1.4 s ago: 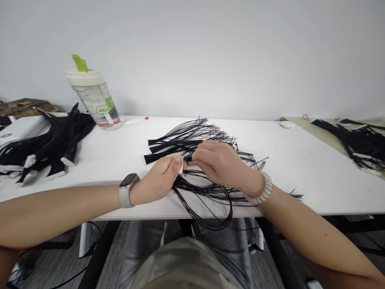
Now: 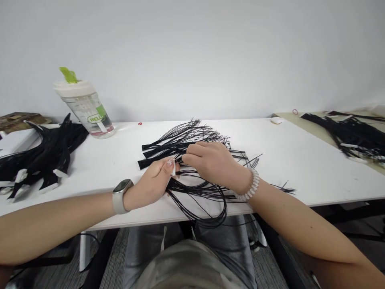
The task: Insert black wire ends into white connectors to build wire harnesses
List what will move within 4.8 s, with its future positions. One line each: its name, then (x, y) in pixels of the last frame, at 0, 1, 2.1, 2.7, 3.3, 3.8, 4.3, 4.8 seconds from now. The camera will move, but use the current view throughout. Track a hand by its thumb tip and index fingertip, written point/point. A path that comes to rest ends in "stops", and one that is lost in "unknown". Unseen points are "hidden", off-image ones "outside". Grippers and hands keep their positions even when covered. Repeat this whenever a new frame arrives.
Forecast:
left hand: (175, 159)/(176, 175) (176, 158)/(176, 175) (179, 158)/(178, 173) (177, 156)/(176, 172) (178, 158)/(178, 167) (179, 158)/(178, 168) stops
right hand: (193, 158)/(189, 163) (191, 160)/(187, 165) (189, 160)/(189, 166) (195, 159)/(186, 164) (196, 158)/(188, 163) (198, 159)/(191, 164) (195, 158)/(191, 163) (184, 159)/(187, 165)

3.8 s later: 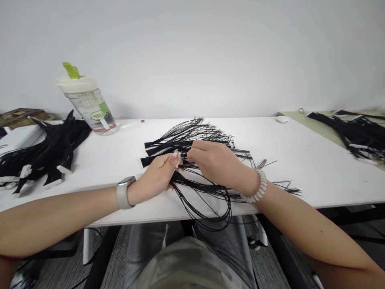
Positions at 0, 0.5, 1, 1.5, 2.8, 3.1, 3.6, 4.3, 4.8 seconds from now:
left hand: (182, 157)/(181, 166) (182, 156)/(181, 168) (183, 153)/(182, 169) (182, 152)/(181, 168) (181, 153)/(179, 169) (180, 154)/(179, 170) (180, 152)/(181, 167) (182, 155)/(179, 170) (183, 159)/(179, 174)
right hand: (202, 158)/(195, 163) (199, 156)/(195, 161) (188, 158)/(190, 164) (185, 160)/(188, 164) (188, 160)/(194, 164) (189, 158)/(189, 163) (190, 156)/(188, 161) (191, 156)/(189, 162) (196, 156)/(193, 164)

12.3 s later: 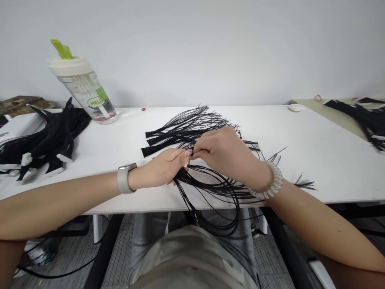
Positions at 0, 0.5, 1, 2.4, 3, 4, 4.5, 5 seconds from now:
left hand: (194, 152)/(183, 169) (192, 154)/(181, 171) (191, 151)/(185, 169) (192, 155)/(188, 169) (190, 155)/(186, 170) (180, 160)/(172, 174) (183, 161)/(178, 176) (181, 159)/(175, 173)
right hand: (198, 150)/(199, 158) (198, 151)/(201, 159) (196, 152)/(199, 157) (199, 151)/(197, 163) (193, 158)/(187, 158) (185, 163)/(192, 161) (186, 161)/(192, 162) (186, 157)/(199, 150)

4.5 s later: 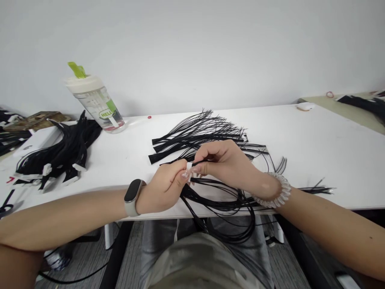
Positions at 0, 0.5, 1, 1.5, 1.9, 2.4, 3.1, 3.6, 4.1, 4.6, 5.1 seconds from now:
white plastic connector: (189, 168) (188, 166) (184, 157) (184, 156) (185, 157) (186, 157) (186, 158) (187, 158) (179, 149) (176, 146) (186, 145)
looped black wire bundle: (214, 202) (214, 198) (211, 192) (211, 192) (211, 192) (211, 192) (212, 194) (213, 197) (214, 184) (218, 183) (220, 181)
left hand: (189, 169)/(185, 184) (187, 167)/(182, 181) (183, 154)/(182, 171) (184, 153)/(184, 169) (185, 153)/(184, 169) (186, 154)/(183, 170) (188, 157)/(186, 172) (189, 158)/(189, 171) (179, 147)/(180, 161) (177, 145)/(181, 158) (186, 145)/(189, 156)
right hand: (192, 169)/(198, 170) (191, 165)/(205, 157) (201, 157)/(201, 160) (196, 157)/(193, 158) (196, 158)/(197, 157) (196, 156)/(200, 160) (195, 152)/(202, 163) (195, 153)/(199, 162) (200, 155)/(208, 141) (212, 172)/(234, 176) (196, 165)/(201, 176)

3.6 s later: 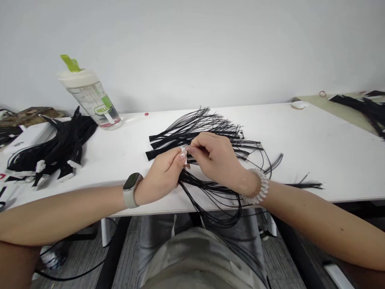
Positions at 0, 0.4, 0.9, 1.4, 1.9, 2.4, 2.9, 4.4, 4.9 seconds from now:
white plastic connector: (185, 153) (176, 145) (174, 142) (183, 140) (190, 141) (191, 147) (194, 147) (202, 153) (202, 155)
looped black wire bundle: (210, 190) (211, 178) (214, 177) (216, 175) (227, 177) (225, 176) (226, 176) (229, 181) (229, 183)
left hand: (186, 153)/(186, 166) (176, 142)/(178, 156) (175, 140)/(178, 153) (184, 141)/(186, 152) (195, 141)/(197, 151) (196, 146)/(197, 160) (199, 146)/(200, 158) (204, 152)/(203, 166) (205, 156)/(201, 171)
right hand: (192, 148)/(197, 156) (197, 150)/(205, 136) (209, 166)/(230, 170) (193, 160)/(199, 171) (209, 161)/(208, 169) (250, 96)/(241, 96) (218, 137)/(224, 143) (215, 143)/(218, 150) (217, 149)/(215, 154)

